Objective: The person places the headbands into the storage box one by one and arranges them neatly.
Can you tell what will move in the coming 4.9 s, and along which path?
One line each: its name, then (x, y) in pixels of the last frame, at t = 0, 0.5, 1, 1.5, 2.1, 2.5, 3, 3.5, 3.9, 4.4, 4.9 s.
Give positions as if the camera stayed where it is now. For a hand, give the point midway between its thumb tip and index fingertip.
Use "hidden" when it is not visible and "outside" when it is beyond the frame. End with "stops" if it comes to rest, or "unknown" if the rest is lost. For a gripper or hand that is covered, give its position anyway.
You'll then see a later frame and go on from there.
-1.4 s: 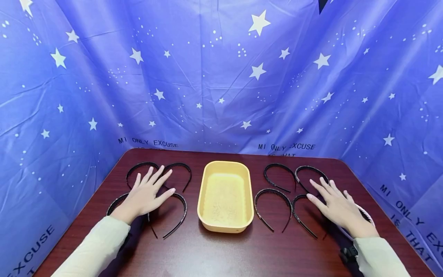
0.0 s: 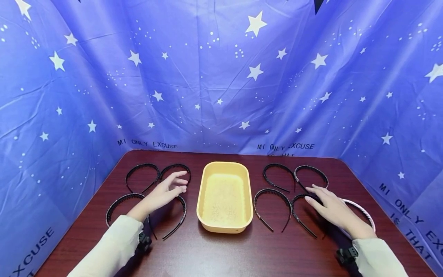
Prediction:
black toothed headband: (273, 209) (273, 209) (273, 209) (273, 209) (273, 209) (272, 210) (272, 209) (272, 208) (274, 203) (273, 196) (265, 191)
left hand: (188, 181) (198, 186) (202, 184) stops
right hand: (310, 195) (308, 194) (304, 194) (298, 196) (289, 196) (286, 196) (286, 196) (286, 192) (289, 188) (287, 181) (278, 178)

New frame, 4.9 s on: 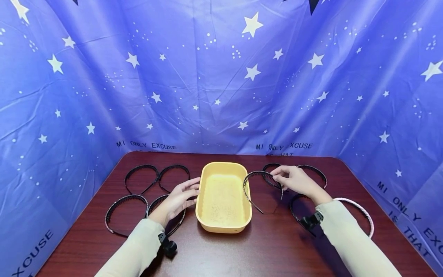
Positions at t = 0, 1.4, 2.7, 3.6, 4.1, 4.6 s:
black toothed headband: (263, 191) (236, 185) (221, 189) (221, 190) (222, 194) (222, 194)
right hand: (276, 177) (249, 173) (236, 175) stops

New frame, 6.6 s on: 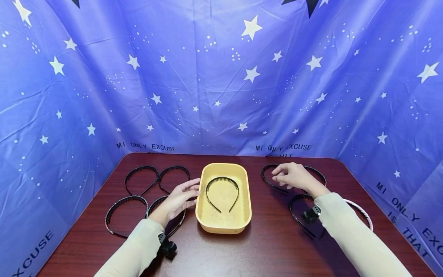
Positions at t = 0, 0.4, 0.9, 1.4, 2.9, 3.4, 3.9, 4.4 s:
black toothed headband: (307, 215) (307, 215) (307, 215) (307, 215) (308, 214) (306, 212) (302, 208) (295, 203)
right hand: (277, 177) (293, 182) (307, 190) (320, 196) (321, 200) (321, 198) (316, 194) (309, 190)

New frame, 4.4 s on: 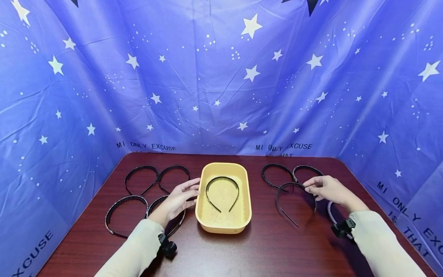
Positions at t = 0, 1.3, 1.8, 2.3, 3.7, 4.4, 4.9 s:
black toothed headband: (296, 203) (267, 188) (255, 186) (241, 186) (221, 188) (222, 190) (222, 192)
right hand: (309, 189) (279, 174) (267, 172) (254, 171) (236, 174) stops

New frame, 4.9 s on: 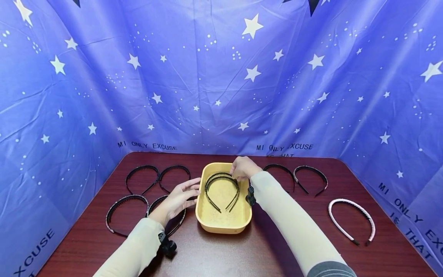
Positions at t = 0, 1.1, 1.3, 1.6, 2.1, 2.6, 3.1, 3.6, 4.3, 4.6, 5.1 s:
right hand: (236, 177) (236, 174) (237, 174) (239, 174) (242, 171) (248, 171) (258, 172) (273, 177) (297, 179) (309, 179) (330, 183)

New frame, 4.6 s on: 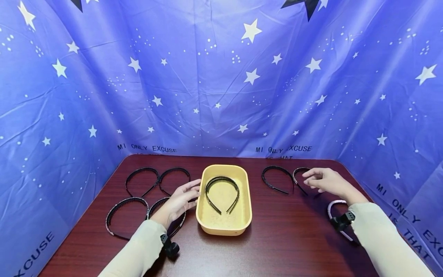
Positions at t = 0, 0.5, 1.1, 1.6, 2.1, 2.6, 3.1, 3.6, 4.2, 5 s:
pale pink headband: (350, 221) (350, 221) (350, 221) (350, 221) (350, 222) (351, 222) (349, 221) (347, 220) (340, 216) (318, 205)
right hand: (308, 181) (328, 184) (348, 196) (357, 204) (357, 208) (362, 210) (361, 212) (359, 212) (352, 207) (332, 193)

